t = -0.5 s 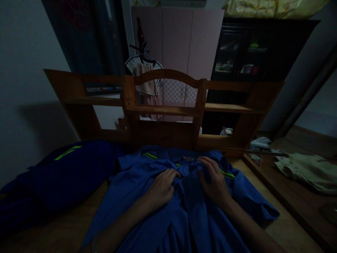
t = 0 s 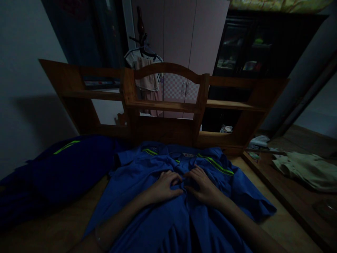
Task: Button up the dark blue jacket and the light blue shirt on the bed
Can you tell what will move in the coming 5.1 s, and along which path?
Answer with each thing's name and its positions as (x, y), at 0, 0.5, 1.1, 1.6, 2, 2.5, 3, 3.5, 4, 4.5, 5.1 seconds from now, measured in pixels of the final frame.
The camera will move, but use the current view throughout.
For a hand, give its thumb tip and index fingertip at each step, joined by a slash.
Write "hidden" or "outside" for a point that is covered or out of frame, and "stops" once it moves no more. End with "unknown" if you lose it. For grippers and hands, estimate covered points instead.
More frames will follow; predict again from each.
left hand: (183, 194)/(182, 185) (185, 192)/(189, 187) (188, 198)/(189, 195) (187, 193)/(188, 192) (187, 196)/(188, 195) (186, 190)/(187, 190) (188, 204)/(190, 201) (185, 190)/(186, 189) (184, 186)/(187, 184) (184, 187)/(186, 187) (183, 176)/(180, 184)
right hand: (188, 187)/(184, 178) (187, 189)/(187, 182) (192, 200)/(190, 195) (191, 192)/(188, 190) (192, 196)/(189, 193) (189, 187)/(187, 185) (195, 207)/(190, 199) (190, 189)/(187, 185) (189, 183)/(187, 182) (189, 184)/(186, 183) (190, 185)/(190, 186)

